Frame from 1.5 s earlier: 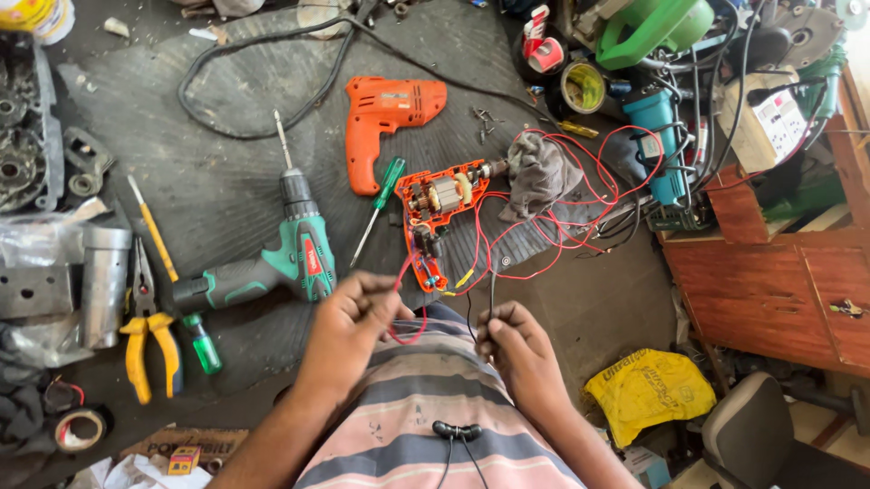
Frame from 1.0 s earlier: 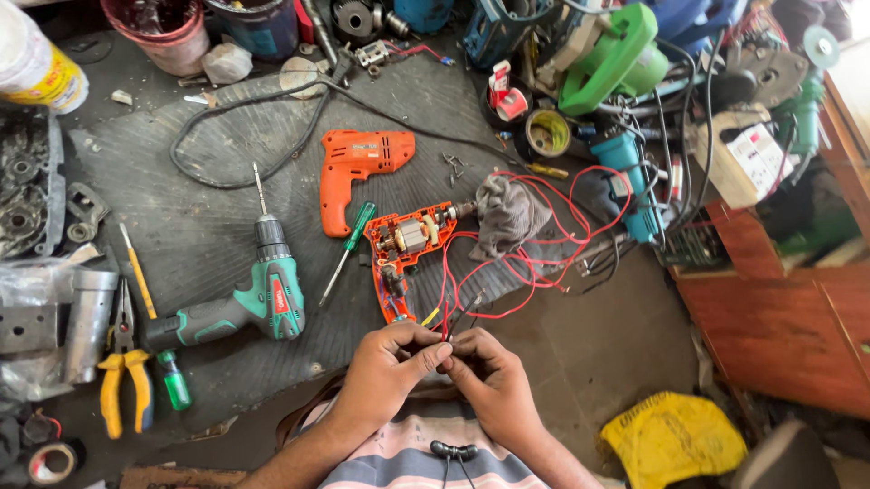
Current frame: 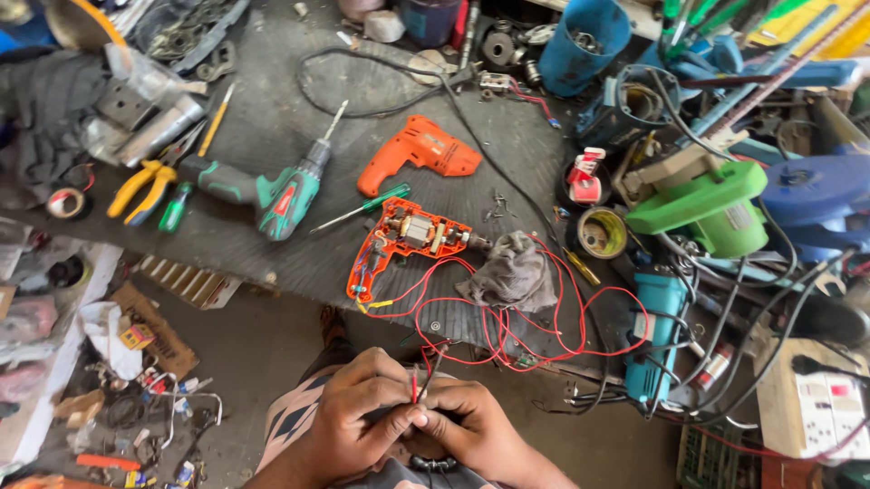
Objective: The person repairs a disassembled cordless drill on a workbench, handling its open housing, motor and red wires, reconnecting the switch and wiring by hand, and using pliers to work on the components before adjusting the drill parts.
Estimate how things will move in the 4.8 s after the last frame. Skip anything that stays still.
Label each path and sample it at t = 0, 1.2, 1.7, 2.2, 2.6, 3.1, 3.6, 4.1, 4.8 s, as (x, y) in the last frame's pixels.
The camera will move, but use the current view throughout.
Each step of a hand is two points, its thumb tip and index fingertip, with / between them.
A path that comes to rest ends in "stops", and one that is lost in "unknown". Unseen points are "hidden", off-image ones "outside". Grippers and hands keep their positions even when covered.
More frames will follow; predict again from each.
red test probe with lead: (415, 388) (160, 244) (144, 219) (224, 256) (255, 278) (226, 258) (330, 286) (364, 274) (357, 238)
black test probe with lead: (427, 383) (211, 263) (172, 237) (237, 255) (269, 275) (238, 254) (344, 283) (377, 269) (368, 238)
grey rag: (511, 274) (511, 274) (511, 274) (511, 274) (488, 271) (503, 240) stops
open orange drill with exposed motor: (408, 236) (408, 236) (408, 236) (408, 236) (408, 236) (408, 236) (408, 236) (408, 236) (372, 229)
black and grey trigger switch: (372, 258) (372, 258) (372, 258) (372, 258) (372, 258) (372, 258) (372, 258) (333, 254) (319, 256)
left hand: (423, 410)/(412, 400) (143, 272)/(144, 253) (124, 242)/(131, 228) (222, 278)/(228, 269) (258, 302)/(265, 290) (235, 287)/(240, 274) (298, 290)/(301, 277) (309, 242)/(287, 218) (283, 216)/(296, 205)
right hand: (413, 416)/(407, 419) (170, 289)/(164, 296) (135, 255)/(132, 267) (397, 344)/(478, 348) (482, 273)/(496, 268) (465, 303)/(525, 274) (312, 319)/(298, 328) (344, 287)/(338, 314) (337, 258)/(328, 282)

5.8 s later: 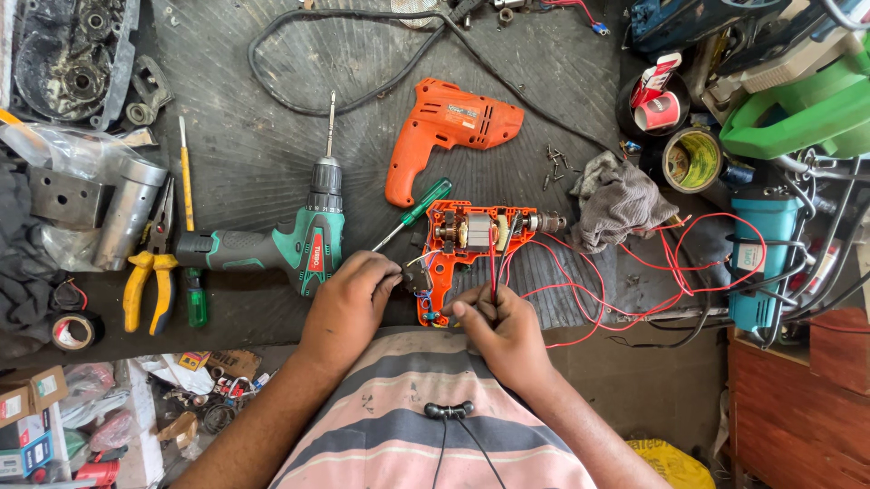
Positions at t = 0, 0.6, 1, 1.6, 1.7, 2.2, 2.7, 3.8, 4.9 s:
red test probe with lead: (492, 272) (446, 277) (438, 279) (434, 283) (435, 286) (504, 283) (505, 292) (456, 274) (448, 280)
black test probe with lead: (499, 272) (456, 274) (448, 275) (442, 280) (442, 283) (512, 278) (514, 282) (461, 268) (448, 289)
green cordless drill: (299, 247) (299, 247) (310, 251) (351, 265) (358, 264) (354, 264) (357, 265) (281, 211) (281, 211)
open orange drill with exposed motor: (470, 235) (470, 235) (470, 235) (470, 235) (470, 235) (470, 235) (470, 235) (453, 236) (451, 238)
left hand: (398, 281)/(393, 270) (394, 299)/(389, 268) (334, 304)/(309, 208) (394, 305)/(319, 224) (402, 304)/(324, 223) (378, 312)/(329, 236) (389, 316)/(363, 257) (402, 275)/(381, 274) (381, 274)/(372, 269)
right hand: (459, 305)/(460, 313) (434, 320)/(472, 327) (431, 325)/(472, 331) (429, 333)/(465, 333) (430, 332)/(467, 333) (474, 326)/(504, 337) (497, 330)/(487, 344) (388, 313)/(432, 272) (385, 292)/(423, 271)

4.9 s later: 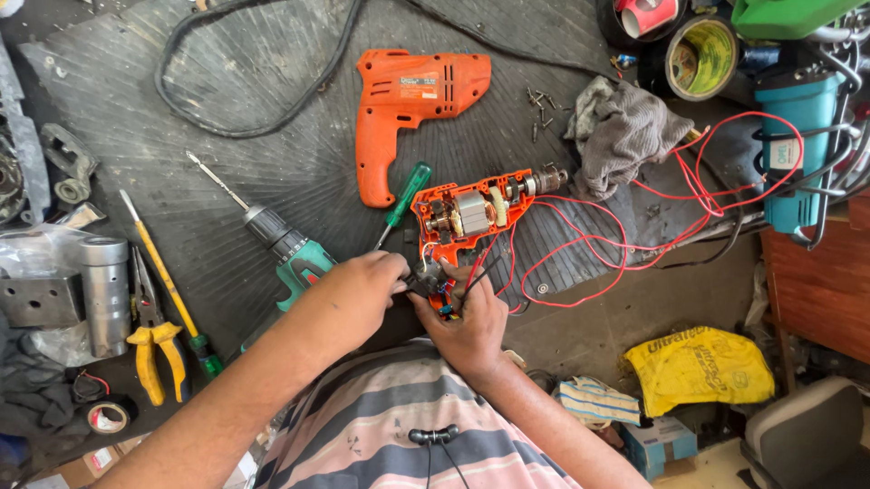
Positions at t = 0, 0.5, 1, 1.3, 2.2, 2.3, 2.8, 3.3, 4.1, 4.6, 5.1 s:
red test probe with lead: (476, 268) (467, 275) (465, 274) (469, 274) (459, 276) (462, 277) (472, 272) (474, 272) (486, 304) (473, 365) (323, 399)
black test probe with lead: (478, 277) (475, 277) (476, 274) (479, 271) (478, 271) (477, 271) (481, 271) (480, 278) (492, 309) (478, 382) (330, 381)
open orange drill with exposed motor: (466, 219) (467, 219) (465, 221) (467, 219) (468, 221) (469, 220) (470, 218) (477, 213) (484, 211) (479, 204) (479, 204)
black and grey trigger switch: (427, 278) (427, 282) (427, 281) (428, 281) (429, 285) (430, 286) (433, 284) (437, 276) (441, 288) (441, 266) (441, 266)
left hand: (405, 284)/(395, 281) (379, 287)/(385, 283) (393, 295)/(388, 287) (415, 310)/(394, 289) (385, 294)/(380, 287) (385, 293)/(381, 285) (425, 293)/(396, 286) (422, 282)/(396, 276) (396, 301)/(388, 279) (390, 427)/(391, 384) (352, 435)/(354, 423)
right hand: (414, 296)/(447, 266) (413, 298)/(447, 266) (411, 302)/(446, 271) (418, 304)/(446, 270) (412, 306)/(442, 276) (412, 306)/(442, 275) (419, 306)/(449, 276) (419, 307)/(451, 276) (410, 324)/(445, 305) (424, 413)/(446, 410) (340, 474)/(346, 414)

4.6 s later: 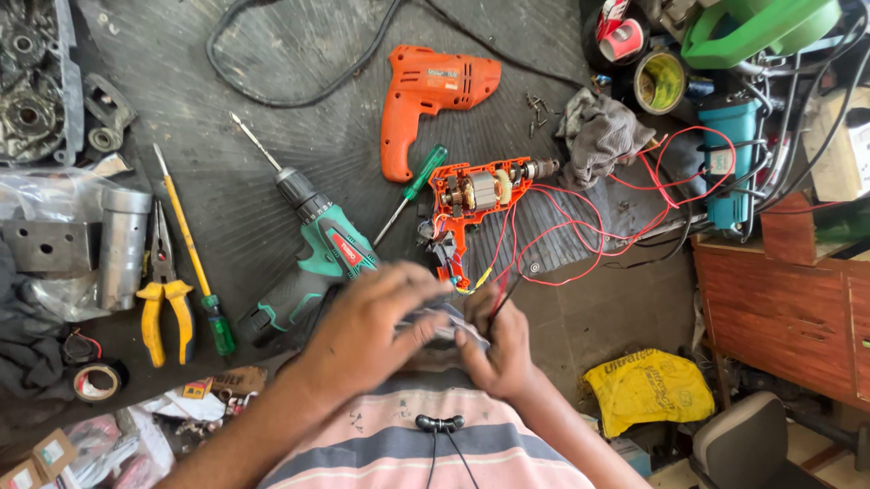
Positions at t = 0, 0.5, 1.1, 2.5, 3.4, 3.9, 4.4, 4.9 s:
red test probe with lead: (500, 285) (375, 306) (320, 286) (341, 209) (339, 203) (343, 208) (375, 231) (419, 289)
black test probe with lead: (504, 299) (383, 290) (326, 274) (347, 199) (344, 189) (346, 195) (380, 219) (434, 286)
black and grey trigger switch: (440, 247) (440, 247) (440, 247) (440, 247) (445, 215) (469, 229) (460, 256) (449, 271)
left hand: (440, 321)/(442, 286) (400, 338)/(400, 330) (351, 301)/(352, 294) (380, 229)/(377, 223) (376, 225)/(373, 220) (377, 230)/(374, 224) (404, 246)/(402, 245) (429, 299)/(432, 278)
right hand: (456, 329)/(478, 323) (384, 378)/(391, 324) (479, 330)/(486, 309) (504, 216)/(495, 191) (454, 203)/(459, 191) (493, 252)/(500, 223) (449, 279)/(473, 240) (441, 288)/(448, 250)

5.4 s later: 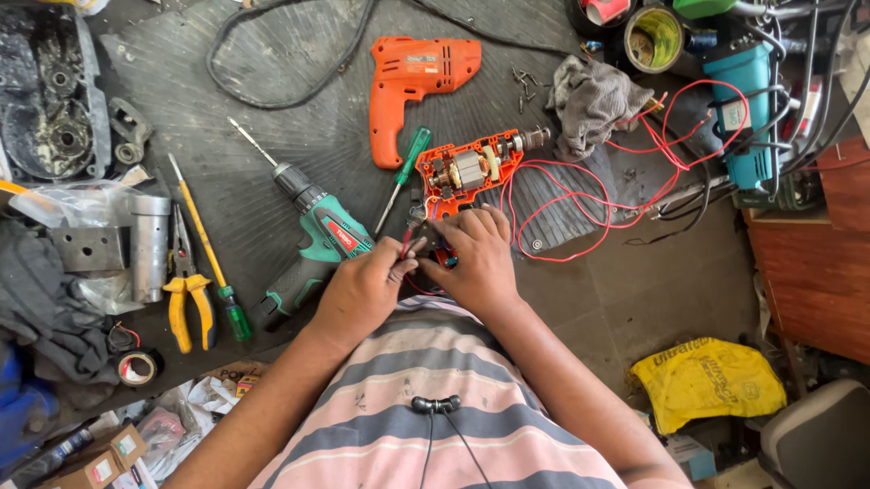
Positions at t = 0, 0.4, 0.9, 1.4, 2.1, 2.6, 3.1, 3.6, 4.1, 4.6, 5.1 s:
red test probe with lead: (405, 244) (422, 269) (419, 235) (443, 254) (446, 242) (466, 225) (460, 234) (457, 234) (457, 235) (454, 236) (430, 235)
black test probe with lead: (413, 247) (430, 266) (547, 267) (556, 271) (528, 241) (532, 231) (522, 232) (515, 231) (507, 230) (507, 230) (553, 222)
open orange drill with exposed motor: (462, 175) (500, 169) stops
black and grey trigger switch: (431, 236) (470, 225) stops
left hand: (417, 263)/(404, 254) (442, 304)/(438, 298) (422, 264)/(416, 265) (433, 269)/(430, 258) (439, 263)/(434, 249) (464, 251)/(457, 242) (458, 258)/(453, 249) (457, 259)/(450, 245) (457, 259)/(449, 250) (455, 262)/(450, 252) (425, 259)/(421, 256)
right hand: (426, 261)/(434, 221) (449, 331)/(448, 297) (532, 299)/(534, 280) (562, 288)/(568, 270) (546, 252)/(547, 240) (550, 239)/(547, 228) (537, 239)/(534, 228) (530, 239)/(528, 228) (523, 238)/(522, 228) (521, 236)/(522, 228) (572, 231)/(568, 232)

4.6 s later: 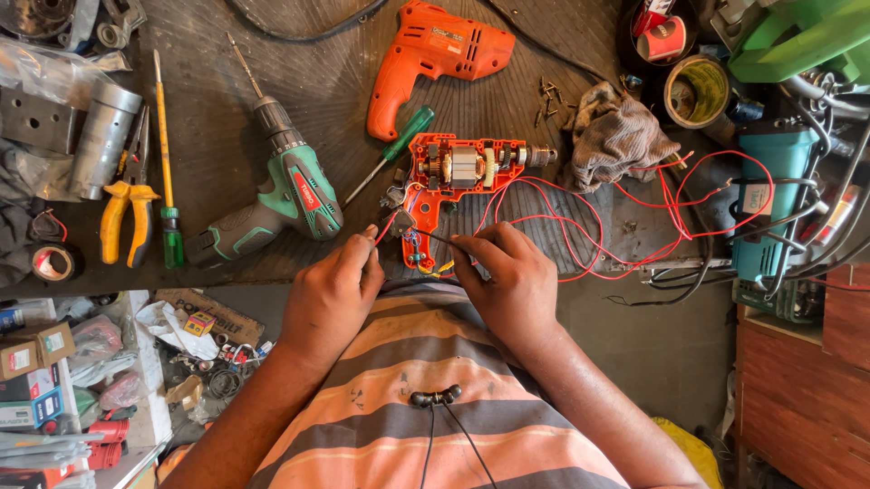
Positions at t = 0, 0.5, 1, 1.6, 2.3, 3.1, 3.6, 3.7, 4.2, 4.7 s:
red test probe with lead: (383, 228) (351, 217) (342, 218) (331, 190) (330, 163) (306, 121) (307, 161) (306, 168) (311, 161) (316, 160)
black test probe with lead: (440, 239) (495, 247) (479, 251) (471, 240) (438, 235) (414, 291) (408, 286) (409, 284) (413, 277) (420, 276)
black and grey trigger switch: (400, 221) (400, 221) (400, 221) (400, 221) (366, 201) (361, 219) stops
left hand: (376, 257)/(373, 245) (336, 242)/(334, 237) (344, 247)/(338, 243) (324, 218)/(322, 210) (363, 202)/(327, 175) (332, 168)/(303, 142) (328, 197)/(299, 175) (330, 201)/(301, 180) (340, 206)/(307, 176) (296, 172)/(305, 144)
right hand: (454, 251)/(456, 242) (511, 263)/(508, 263) (489, 280)/(489, 279) (485, 273)/(486, 272) (447, 271)/(448, 272) (414, 324)/(415, 325) (408, 318)/(410, 318) (408, 315)/(410, 316) (414, 307)/(415, 309) (422, 304)/(425, 307)

